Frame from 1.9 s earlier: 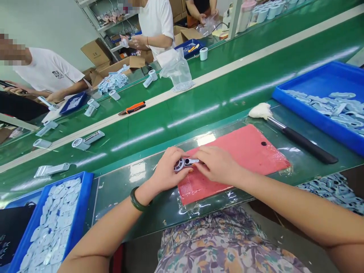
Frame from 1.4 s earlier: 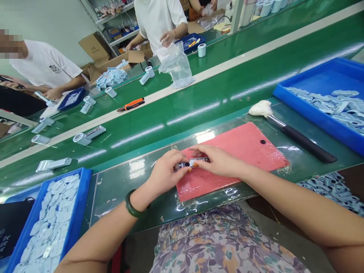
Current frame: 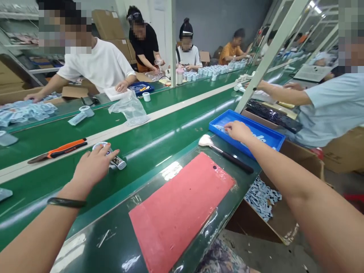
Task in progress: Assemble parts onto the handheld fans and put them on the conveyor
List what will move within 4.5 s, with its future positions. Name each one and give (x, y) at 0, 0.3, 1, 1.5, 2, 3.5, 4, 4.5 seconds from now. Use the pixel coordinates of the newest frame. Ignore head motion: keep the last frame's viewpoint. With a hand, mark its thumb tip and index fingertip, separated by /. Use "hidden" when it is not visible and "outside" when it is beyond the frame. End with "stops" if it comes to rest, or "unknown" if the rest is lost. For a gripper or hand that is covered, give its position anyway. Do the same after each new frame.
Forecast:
light blue handheld fan: (111, 157) (120, 154) stops
light blue handheld fan: outside outside outside (166, 209) (156, 220) (116, 171) (118, 158) (118, 158)
light blue handheld fan: outside outside outside outside outside outside outside (4, 249)
small light blue handle cover: hidden hidden hidden (177, 190) (165, 211) hidden hidden hidden
left hand: (104, 160)/(116, 157) (27, 198)/(45, 173) outside (159, 220)/(161, 206) (160, 217)/(163, 213) (104, 175)/(115, 172) outside (36, 245)/(25, 234)

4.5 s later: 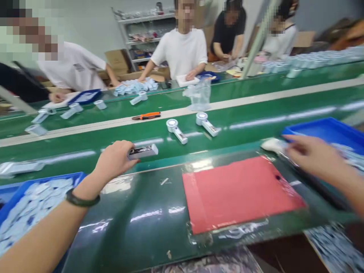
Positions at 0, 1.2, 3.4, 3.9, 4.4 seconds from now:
light blue handheld fan: (139, 152) (215, 197) (177, 135) stops
light blue handheld fan: (20, 168) (20, 168) (57, 164) (87, 150) (222, 191)
small light blue handle cover: (289, 146) (217, 194) hidden hidden hidden
left hand: (136, 161)/(133, 153) (218, 196)/(219, 194) (83, 153)/(76, 146) (93, 157)/(87, 150) (214, 186)/(213, 182)
right hand: (272, 152)/(262, 145) (222, 191)/(227, 195) unknown

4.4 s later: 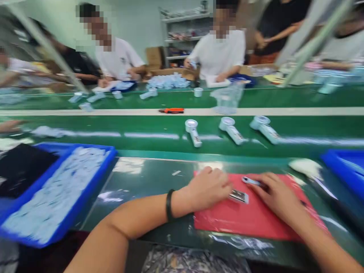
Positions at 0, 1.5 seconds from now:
small light blue handle cover: (252, 181) (224, 203)
left hand: (225, 190)/(224, 186) (223, 203)/(224, 200)
right hand: (247, 178)/(245, 177) (229, 201)/(222, 186)

